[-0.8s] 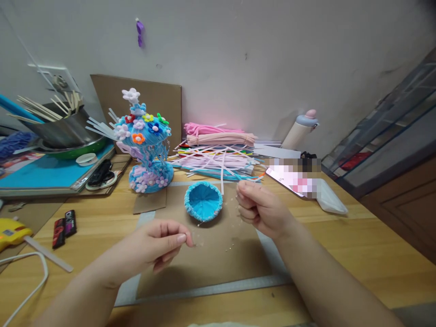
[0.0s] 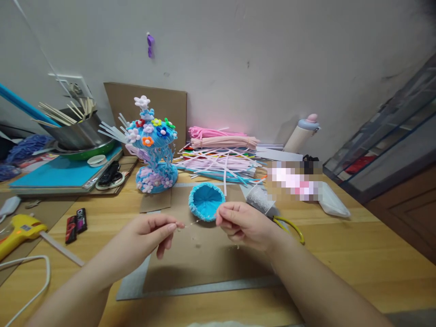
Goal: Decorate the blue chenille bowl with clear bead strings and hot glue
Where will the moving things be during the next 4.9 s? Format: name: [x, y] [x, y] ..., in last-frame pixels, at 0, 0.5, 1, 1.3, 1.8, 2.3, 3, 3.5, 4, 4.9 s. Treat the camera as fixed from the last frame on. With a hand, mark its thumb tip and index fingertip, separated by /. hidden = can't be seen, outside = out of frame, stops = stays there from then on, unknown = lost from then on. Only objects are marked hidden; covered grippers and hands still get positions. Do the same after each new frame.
clear bead string: [194, 225] [196, 194] [207, 233] [197, 239] [199, 230] [217, 224] [212, 235] [212, 236] [216, 225] [218, 231]
left hand: [178, 225]/[182, 232] [143, 218]/[155, 205] [204, 234]/[208, 227] [193, 237]/[193, 245] [192, 241]/[191, 242] [217, 220]/[212, 219] [217, 222]/[213, 223] [218, 222]/[210, 224] [221, 223]/[216, 228] [219, 233]/[228, 231]
right hand: [219, 210]/[222, 223] [250, 183]/[257, 194] [208, 225]/[215, 238] [218, 229]/[217, 237] [223, 217]/[217, 219] [220, 220]/[219, 225] [213, 221]/[213, 221] [214, 220]/[213, 220] [218, 217]/[217, 218] [248, 188]/[249, 188]

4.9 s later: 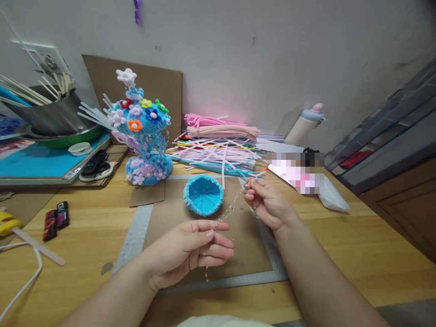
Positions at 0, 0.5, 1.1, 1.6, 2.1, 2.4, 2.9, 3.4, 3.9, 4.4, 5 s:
clear bead string: [215, 229] [214, 234] [212, 227] [215, 228] [219, 222] [221, 228] [221, 218] [219, 227] [214, 233] [215, 236] [214, 238]
left hand: [216, 231]/[226, 228] [220, 240]/[226, 233] [214, 234]/[218, 210] [208, 247]/[220, 226] [212, 232]/[212, 240] [211, 240]/[223, 219] [219, 225]/[225, 228] [220, 229]/[222, 242] [215, 226]/[219, 241] [218, 229]/[222, 245] [217, 234]/[224, 248]
right hand: [249, 181]/[249, 181] [253, 179]/[253, 180] [257, 176]/[258, 178] [258, 179]/[257, 180] [255, 187]/[254, 187] [235, 208]/[233, 210] [243, 190]/[242, 190] [257, 179]/[260, 179] stops

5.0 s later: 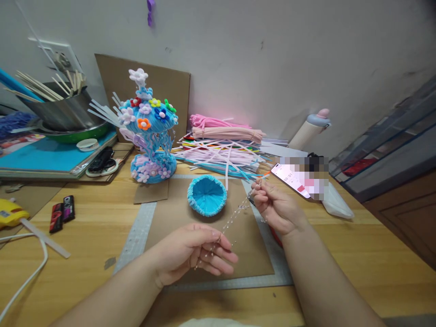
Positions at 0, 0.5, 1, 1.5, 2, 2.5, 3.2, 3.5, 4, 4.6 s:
clear bead string: [218, 238] [219, 230] [210, 201] [210, 198] [210, 197] [212, 198] [212, 203] [219, 223] [218, 242] [213, 240]
left hand: [221, 233]/[228, 248] [218, 236]/[218, 249] [196, 210]/[195, 223] [189, 207]/[189, 215] [189, 206]/[190, 215] [195, 200]/[198, 206] [197, 200]/[194, 198] [203, 218]/[205, 211] [222, 222]/[233, 228] [223, 226]/[230, 231]
right hand: [260, 181]/[262, 181] [258, 183]/[258, 183] [253, 183]/[252, 184] [249, 190]/[248, 185] [248, 195]/[249, 187] [255, 189]/[257, 183] [259, 188]/[262, 182] [248, 203]/[247, 199] [234, 209]/[235, 204] [240, 200]/[239, 196]

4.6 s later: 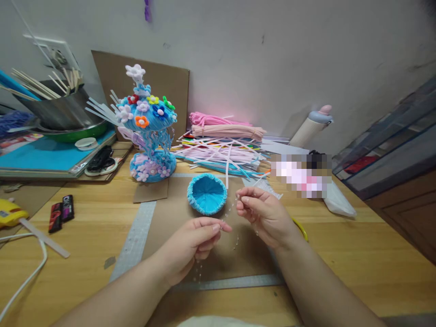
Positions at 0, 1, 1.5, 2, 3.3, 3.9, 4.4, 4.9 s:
red and yellow scissors: [298, 227] [298, 227] [298, 227] [298, 227] [298, 227] [278, 224] [272, 243] [261, 276]
clear bead string: [213, 239] [215, 227] [214, 230] [211, 232] [202, 258] [203, 252] [200, 257] [205, 261]
left hand: [223, 225]/[230, 230] [219, 227]/[230, 229] [217, 233]/[229, 225] [216, 229]/[226, 223] [215, 227]/[218, 231] [220, 233]/[215, 236] [222, 228]/[214, 232] [228, 235]/[218, 239]
right hand: [240, 199]/[240, 194] [248, 192]/[249, 186] [257, 187]/[259, 181] [259, 185]/[262, 180] [211, 222]/[221, 216] [294, 239]/[286, 228] unknown

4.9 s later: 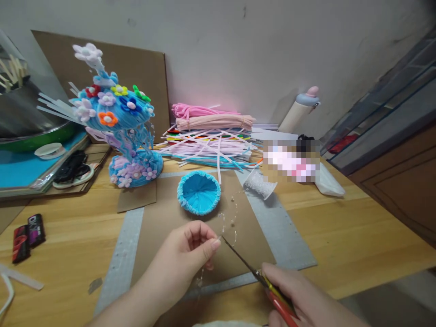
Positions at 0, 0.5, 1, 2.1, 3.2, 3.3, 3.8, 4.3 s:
red and yellow scissors: [264, 282] [262, 285] [261, 285] [261, 293] [273, 280] stops
clear bead string: [201, 274] [200, 284] [195, 292] [192, 294] [160, 251] [160, 251] [157, 259] [159, 236]
left hand: [224, 240]/[214, 245] [224, 249]/[216, 253] [228, 252]/[215, 256] [231, 253]/[218, 264] [154, 222]/[152, 219] [157, 236]/[153, 237] [157, 233]/[157, 229] [157, 196]/[154, 198]
right hand: outside/[274, 311] [266, 319]/[275, 314] [260, 315]/[272, 316] [255, 313]/[267, 322] [261, 292]/[272, 304] [260, 292]/[269, 304] [262, 290]/[275, 303] [260, 293]/[277, 301]

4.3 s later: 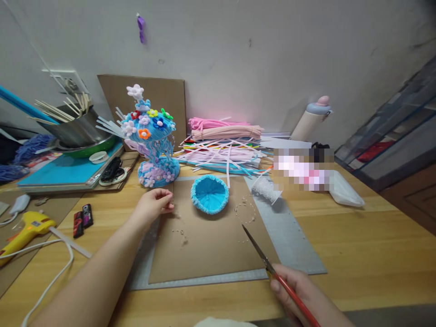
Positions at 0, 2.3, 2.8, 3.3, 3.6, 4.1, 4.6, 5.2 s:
red and yellow scissors: [269, 266] hidden [282, 264] [298, 216] [284, 214] [291, 222] [289, 235] [287, 255]
clear bead string: [247, 210] [247, 210] [247, 210] [250, 213] [246, 222] [247, 228] [248, 234] [254, 217]
left hand: [175, 194]/[173, 195] [139, 237]/[151, 229] [187, 234]/[193, 221] [244, 227]/[247, 229] [228, 240]/[229, 246] [256, 202]/[250, 197] [259, 206]/[255, 200] [255, 211]/[244, 212]

